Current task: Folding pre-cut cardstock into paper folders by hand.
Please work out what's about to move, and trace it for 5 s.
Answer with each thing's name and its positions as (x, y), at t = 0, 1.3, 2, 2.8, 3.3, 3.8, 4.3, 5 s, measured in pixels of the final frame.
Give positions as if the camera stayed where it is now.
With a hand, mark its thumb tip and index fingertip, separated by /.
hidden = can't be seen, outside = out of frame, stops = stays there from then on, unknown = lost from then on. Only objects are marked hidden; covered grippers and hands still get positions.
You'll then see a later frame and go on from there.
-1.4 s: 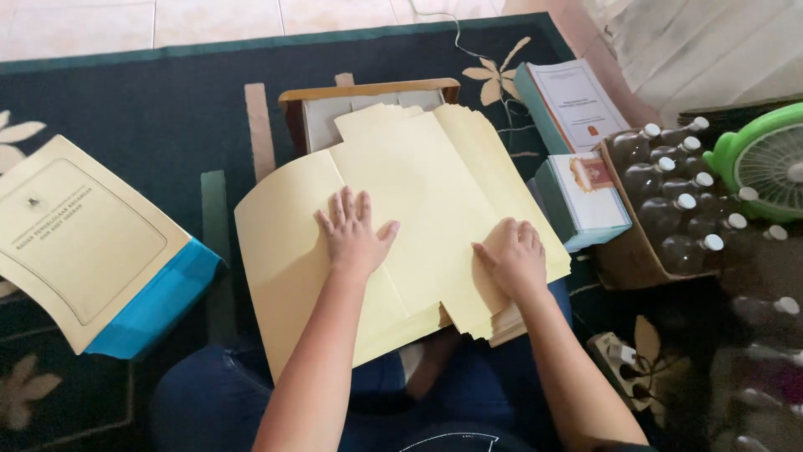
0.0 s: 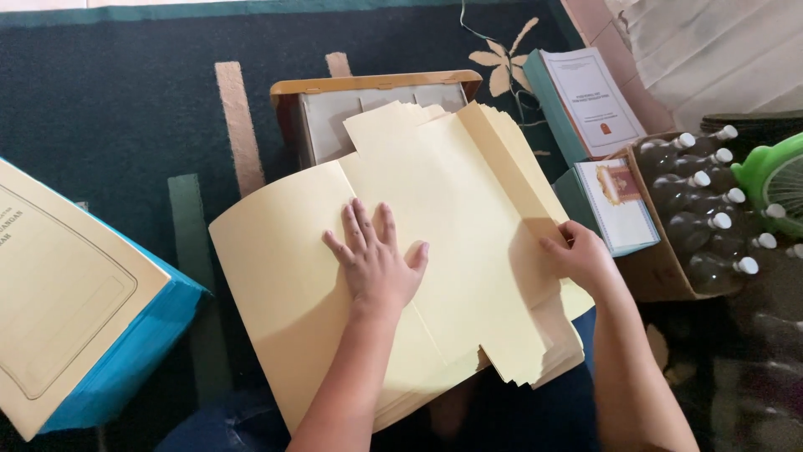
cream cardstock folder: (404, 249) (410, 248) (448, 266) (439, 261) (431, 257) (403, 251) (376, 229) (367, 230)
left hand: (422, 243)/(383, 208) (418, 243)/(383, 206) (497, 359)/(494, 353) (469, 344)/(485, 302) (451, 335)/(464, 305) (434, 339)/(459, 311) (442, 329)/(472, 304) (468, 317)/(483, 301)
right hand: (541, 242)/(555, 239) (538, 294)/(527, 287) (510, 318)/(503, 319) (495, 301)/(487, 323) (497, 319)/(487, 339) (489, 346)/(503, 291) (477, 307)/(469, 262) (443, 163)/(453, 140)

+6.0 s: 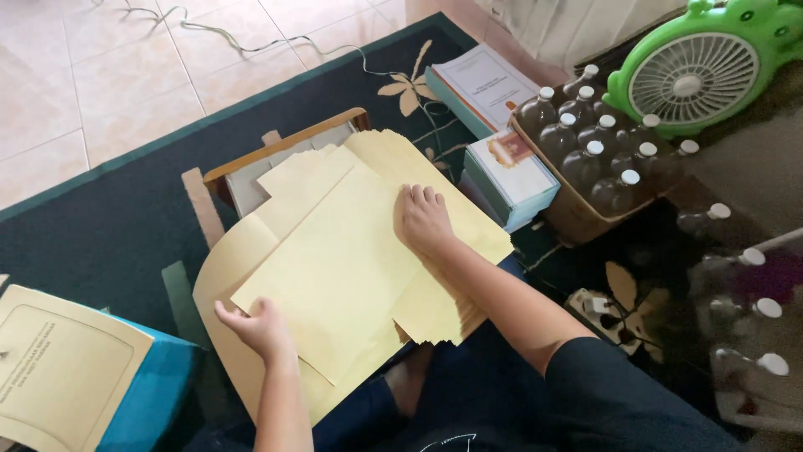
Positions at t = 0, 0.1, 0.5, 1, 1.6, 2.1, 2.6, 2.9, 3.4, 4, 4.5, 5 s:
cream cardstock folder: (336, 270) (336, 261) (355, 262) (338, 264) (341, 275) (319, 321) (160, 310) outside outside (14, 354) outside outside
left hand: (264, 300)/(222, 297) (287, 284)/(245, 275) (297, 279)/(279, 255) (295, 275)/(271, 256) (372, 346)/(340, 309) (322, 374)/(317, 356) (227, 436)/(230, 415) (87, 448)/(78, 437) (95, 400)/(56, 410) (112, 406)/(80, 407) (118, 416)/(84, 426) (221, 443)/(208, 440)
right hand: (402, 212)/(403, 190) (393, 210)/(394, 185) (304, 270)/(285, 245) (357, 206)/(364, 173) (415, 228)/(438, 197) (465, 198)/(440, 193) (358, 307)/(360, 308) (219, 314)/(216, 309) (135, 300)/(128, 299) (157, 294)/(154, 275) (139, 348)/(134, 297) (418, 246)/(402, 232)

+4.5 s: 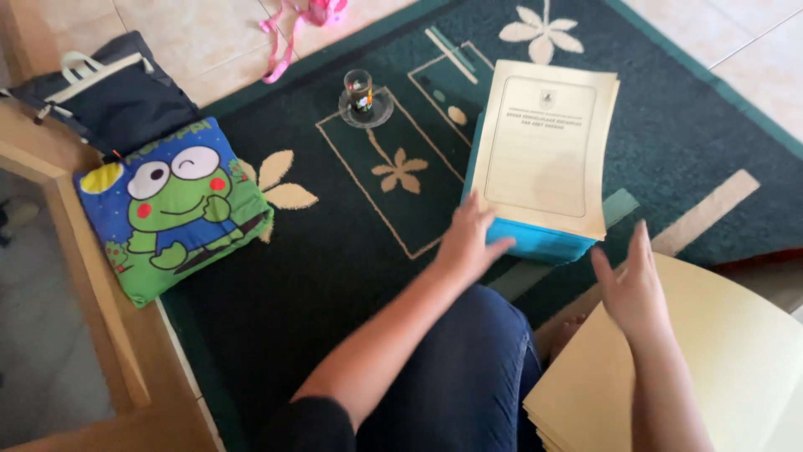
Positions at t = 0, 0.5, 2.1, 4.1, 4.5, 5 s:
cream cardstock folder: (721, 370) (721, 370) (713, 382) (707, 349) (704, 351) (652, 335)
left hand: (513, 243)/(494, 214) (493, 340)/(489, 321) outside outside outside outside
right hand: (594, 251)/(641, 225) outside outside outside outside outside

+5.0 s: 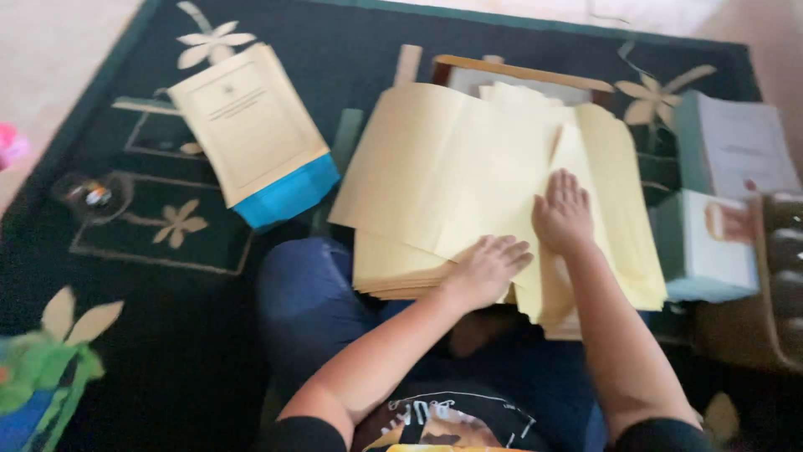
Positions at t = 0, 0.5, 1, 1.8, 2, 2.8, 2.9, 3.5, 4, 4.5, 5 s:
cream cardstock folder: (464, 178) (473, 189) (472, 206) (509, 215) (498, 209) (490, 221) (489, 229) (489, 211) (486, 214) (499, 214) (493, 230)
left hand: (504, 270)/(530, 257) (507, 288)/(535, 268) (509, 293)/(533, 280) (405, 209)/(412, 204) (387, 204)/(398, 196) (460, 208)/(444, 180) (468, 202)/(455, 177) (461, 192)/(446, 164) (460, 191)/(448, 164) (461, 192)/(445, 165) (461, 290)/(464, 250)
right hand: (538, 196)/(557, 176) (551, 174)/(567, 156) (611, 171)/(612, 156) (637, 202)/(642, 174) (602, 194)/(590, 194) (528, 201)/(540, 177) (482, 210)/(483, 183) (536, 166)/(559, 144) (505, 164)/(521, 136) (552, 209)/(581, 184) (557, 243)/(604, 219)

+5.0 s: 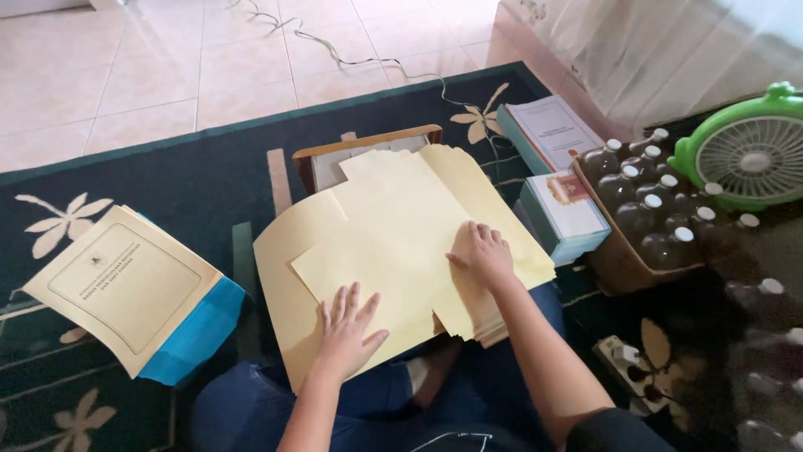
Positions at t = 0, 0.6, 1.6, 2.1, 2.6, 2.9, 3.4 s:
cream cardstock folder: (389, 266) (387, 251) (55, 262) (113, 278) (100, 289) stops
left hand: (385, 330)/(375, 293) (356, 327)/(358, 305) (32, 336)/outside (163, 339)/(130, 342) (157, 353)/(130, 354) (162, 340)/(128, 349) (413, 330)/(394, 288)
right hand: (448, 255)/(473, 221) (481, 217)/(473, 211) (173, 237)/(154, 218) (212, 258)/(204, 240) (186, 285)/(188, 257) (190, 278)/(184, 244) (436, 308)/(427, 279)

